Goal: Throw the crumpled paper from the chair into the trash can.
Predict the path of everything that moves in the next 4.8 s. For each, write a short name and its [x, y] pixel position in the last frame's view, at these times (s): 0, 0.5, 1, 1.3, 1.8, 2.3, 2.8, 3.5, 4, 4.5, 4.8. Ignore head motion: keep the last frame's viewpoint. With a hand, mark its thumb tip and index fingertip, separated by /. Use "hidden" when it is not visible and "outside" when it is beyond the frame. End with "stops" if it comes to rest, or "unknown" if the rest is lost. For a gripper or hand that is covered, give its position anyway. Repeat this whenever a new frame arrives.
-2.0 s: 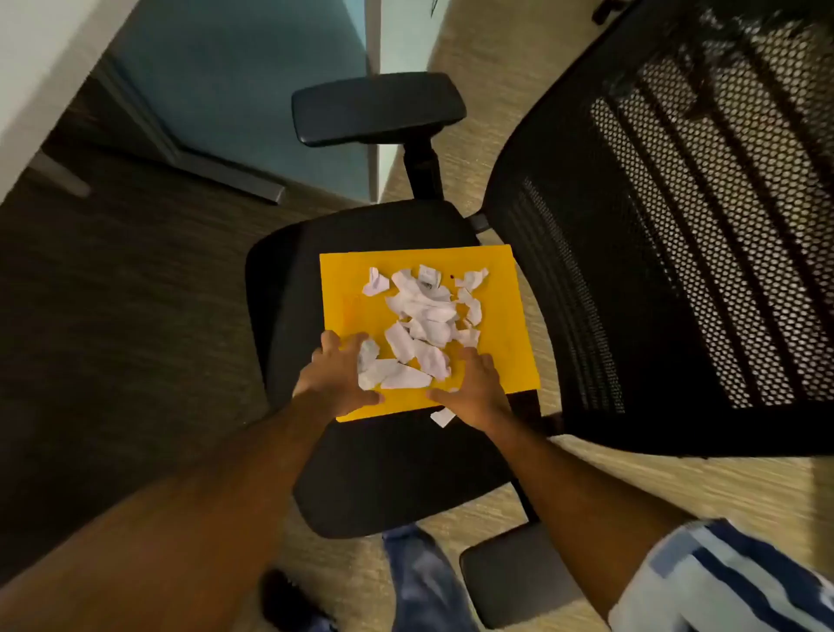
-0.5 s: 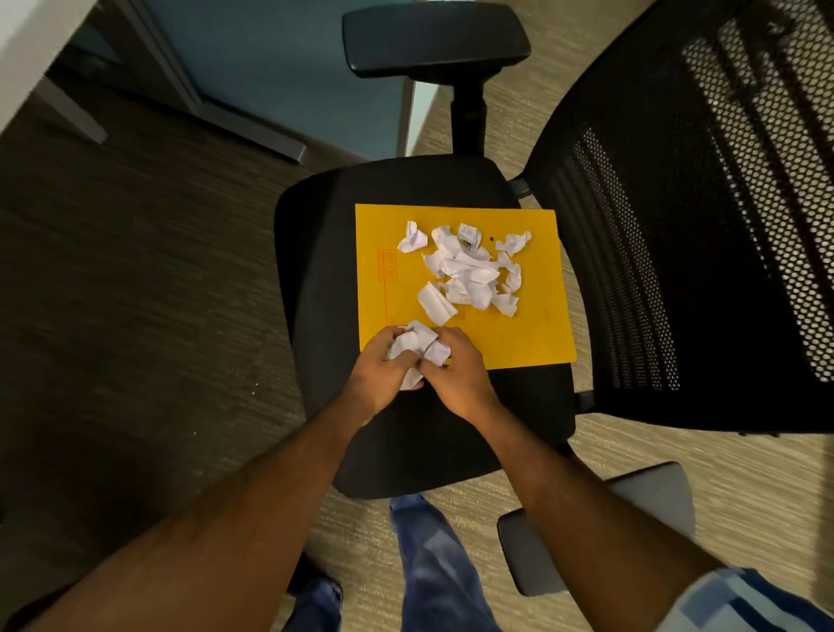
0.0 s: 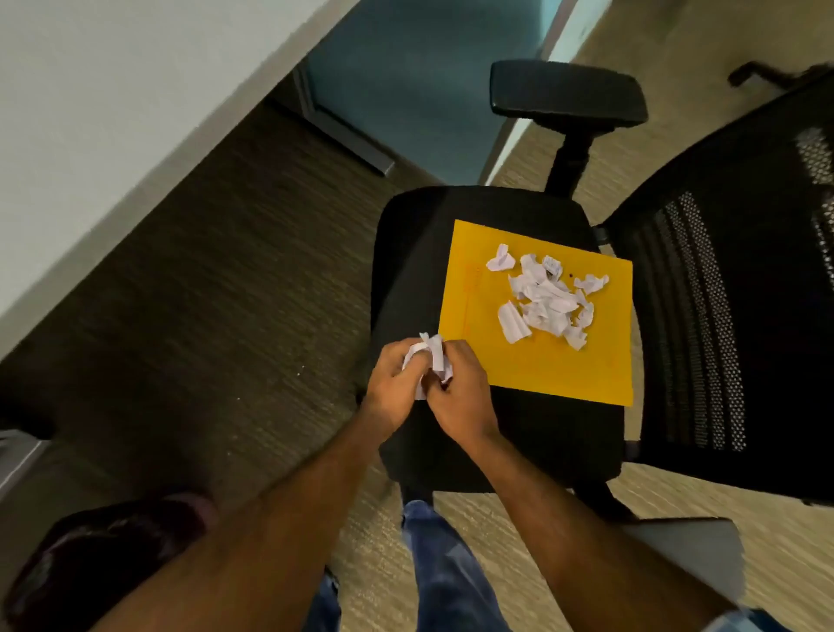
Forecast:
bunch of crumpled white paper: [429, 358] [286, 419] [183, 536] [151, 566] [152, 553] stops
bunch of crumpled white paper: [533, 311] [533, 311] [533, 311] [533, 311] [533, 311] [533, 311] [533, 311] [533, 311] [513, 324] [492, 331] [488, 334]
left hand: [436, 351]/[450, 359] [229, 441]/[229, 442] [64, 612]/[67, 600] outside outside [120, 566]/[127, 555] [229, 464]/[234, 459] [454, 355]/[432, 333] [510, 332]/[483, 313] [474, 344]/[464, 312] [472, 345]/[466, 303]
right hand: [427, 371]/[426, 354] [220, 464]/[217, 451] outside/[35, 631] outside [62, 625]/[63, 586] [183, 535]/[194, 522] [279, 462]/[280, 454] [517, 325]/[553, 288] [522, 348]/[527, 321] [520, 352]/[516, 341] [502, 355]/[515, 319]

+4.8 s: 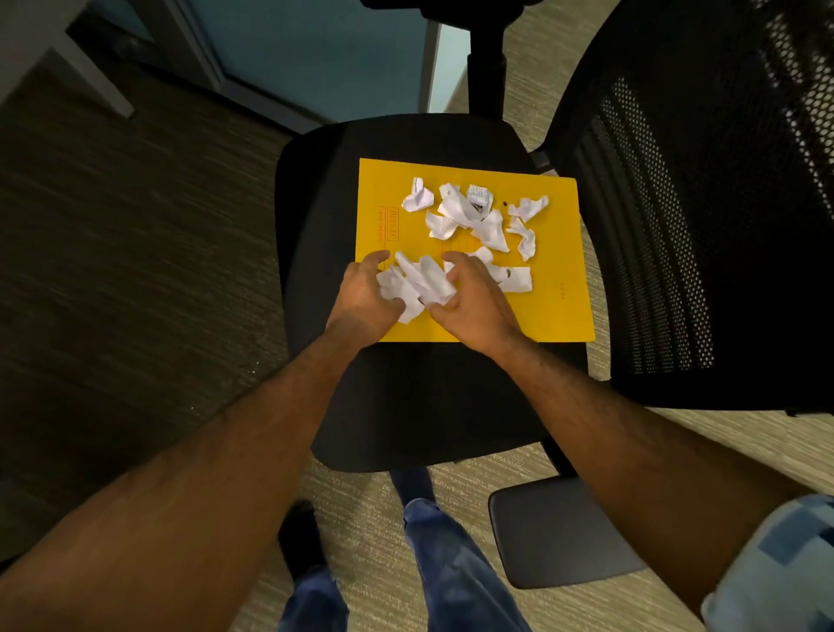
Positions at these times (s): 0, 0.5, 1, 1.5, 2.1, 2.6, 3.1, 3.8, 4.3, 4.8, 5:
bunch of crumpled white paper: [416, 285] [411, 281] [408, 279] [395, 279] [249, 364] [142, 522] [76, 610] [101, 587] stops
left hand: [396, 299]/[384, 253] [412, 302]/[396, 276] [406, 299]/[399, 272] [389, 312]/[382, 281] [204, 439]/[190, 405] outside outside outside [97, 568]/[99, 546] [172, 405]/[172, 379] [234, 352]/[232, 325]
right hand: [430, 305]/[440, 261] [442, 281]/[439, 277] [423, 278]/[431, 279] [405, 282]/[399, 269] [214, 406]/[203, 399] [58, 614]/[53, 595] outside [124, 627]/[127, 596] [157, 529]/[166, 502] [237, 389]/[243, 364] [294, 329]/[296, 302]

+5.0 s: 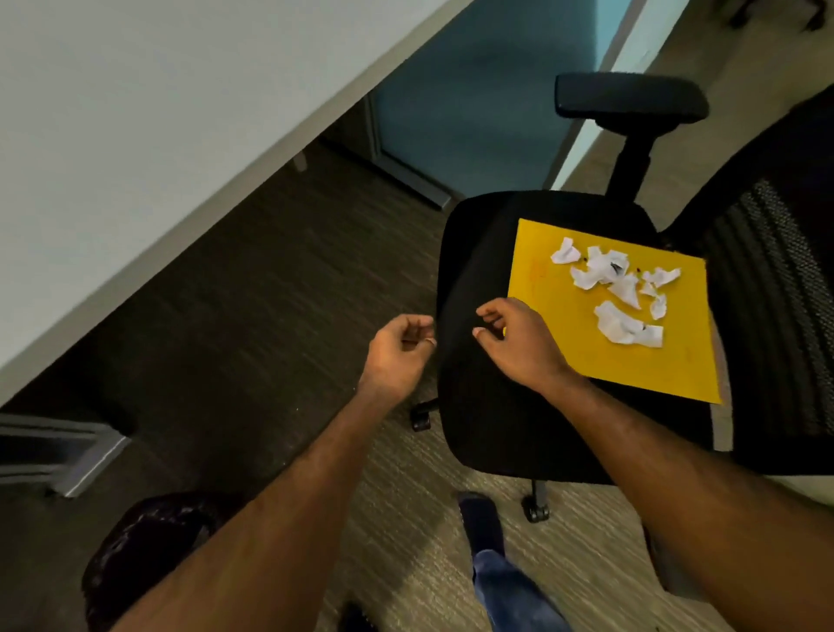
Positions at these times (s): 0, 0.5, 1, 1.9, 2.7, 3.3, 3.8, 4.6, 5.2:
bunch of crumpled white paper: [629, 324] [629, 324] [621, 323] [584, 346] [548, 355] [423, 366] [300, 450] [194, 560] [194, 560]
left hand: [430, 339]/[431, 320] [534, 309]/[536, 289] [596, 310]/[593, 260] [573, 350]/[572, 293] [555, 361]/[567, 324] [418, 394]/[418, 350] [256, 498]/[245, 463] outside [184, 613]/[171, 578]
right hand: [475, 332]/[477, 312] [588, 318]/[612, 283] [617, 336]/[649, 276] [607, 370]/[637, 316] [553, 367]/[562, 328] [414, 399]/[413, 354] [259, 502]/[257, 473] [139, 627]/[123, 572] [249, 557]/[249, 507]

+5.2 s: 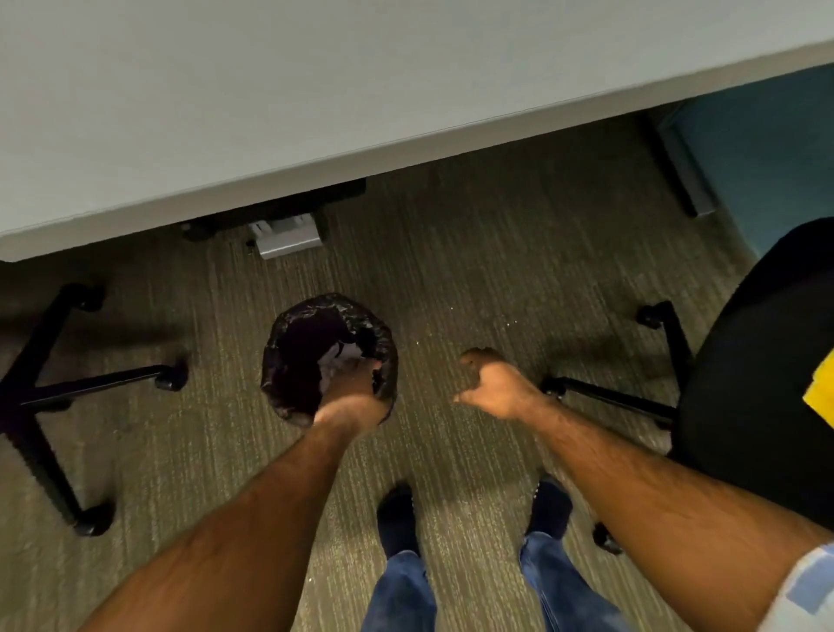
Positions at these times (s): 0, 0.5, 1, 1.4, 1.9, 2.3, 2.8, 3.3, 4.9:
bunch of crumpled white paper: outside outside outside outside outside outside outside outside [448, 336]
left hand: [388, 398]/[381, 365] [540, 395]/[536, 348] [709, 384]/[750, 329] [823, 393]/outside outside outside outside outside [460, 349]/[462, 328]
right hand: [454, 395]/[461, 357] [609, 396]/[617, 364] [829, 418]/outside outside outside outside outside outside [465, 351]/[456, 324]

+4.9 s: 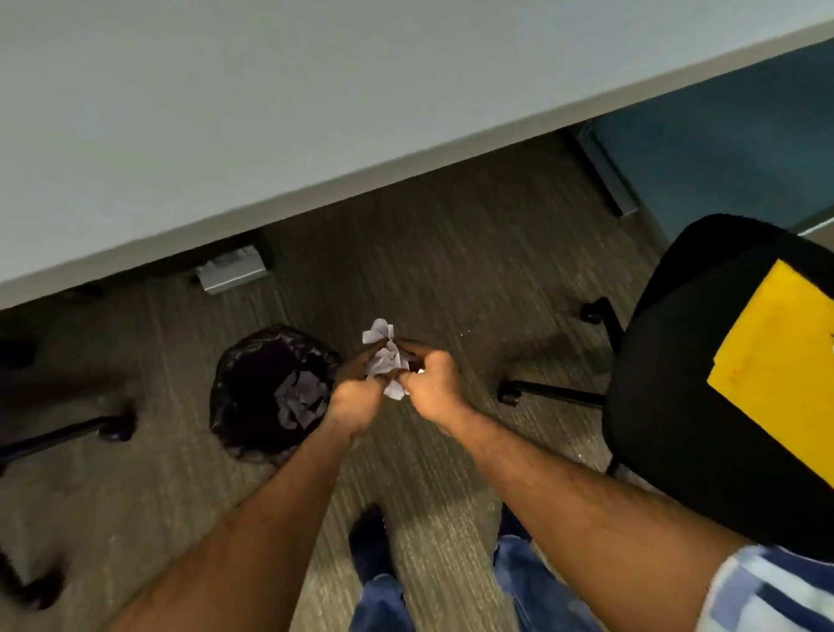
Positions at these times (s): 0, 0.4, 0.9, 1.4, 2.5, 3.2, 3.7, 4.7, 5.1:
bunch of crumpled white paper: [386, 358] [305, 385] [296, 396] stops
crumpled printed paper scraps: outside outside outside outside outside outside [829, 345] [652, 306] [496, 330]
left hand: [389, 373]/[390, 351] [280, 415]/[275, 389] [218, 429]/[217, 428] [299, 406]/[294, 397] [670, 364]/[672, 352] [829, 354]/[831, 338] [814, 344]/[799, 319] [655, 309]/[648, 303] [498, 332]/[503, 330]
right hand: [391, 375]/[381, 349] [284, 406]/[275, 382] [301, 370]/[305, 389] [377, 393]/[382, 384] [690, 362]/[689, 351] outside [815, 349]/outside [669, 318]/[669, 302] [506, 339]/[510, 329]

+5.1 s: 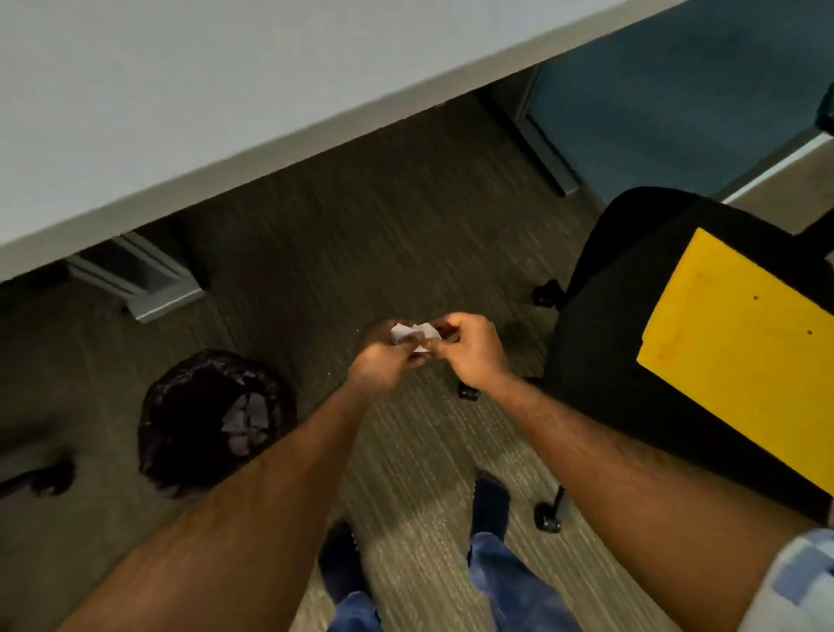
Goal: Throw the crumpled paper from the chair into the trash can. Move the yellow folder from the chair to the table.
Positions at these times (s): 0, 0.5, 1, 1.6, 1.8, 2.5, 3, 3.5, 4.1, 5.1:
crumpled printed paper scraps: [416, 335] [236, 437] [174, 457] [195, 446] hidden hidden hidden hidden hidden hidden
yellow folder: [753, 353] [753, 353] [753, 353] [753, 353] [753, 353] [753, 353] [753, 353] [753, 353] [692, 368] [676, 345]
left hand: [418, 337]/[421, 335] [250, 427]/[254, 432] [174, 465]/[170, 458] [186, 458]/[186, 448] [219, 435]/[222, 426] [426, 359]/[423, 347] [590, 331]/[591, 316] [669, 317]/[651, 292] [640, 331]/[633, 323] [650, 354]/[653, 334]
right hand: [426, 344]/[430, 332] [261, 435]/[265, 423] [202, 440]/[212, 438] [232, 435]/[241, 425] [280, 426]/[288, 416] [467, 368]/[470, 360] [648, 352]/[656, 333] [710, 361]/[729, 340] [755, 366]/[798, 357] [761, 386]/[778, 424]

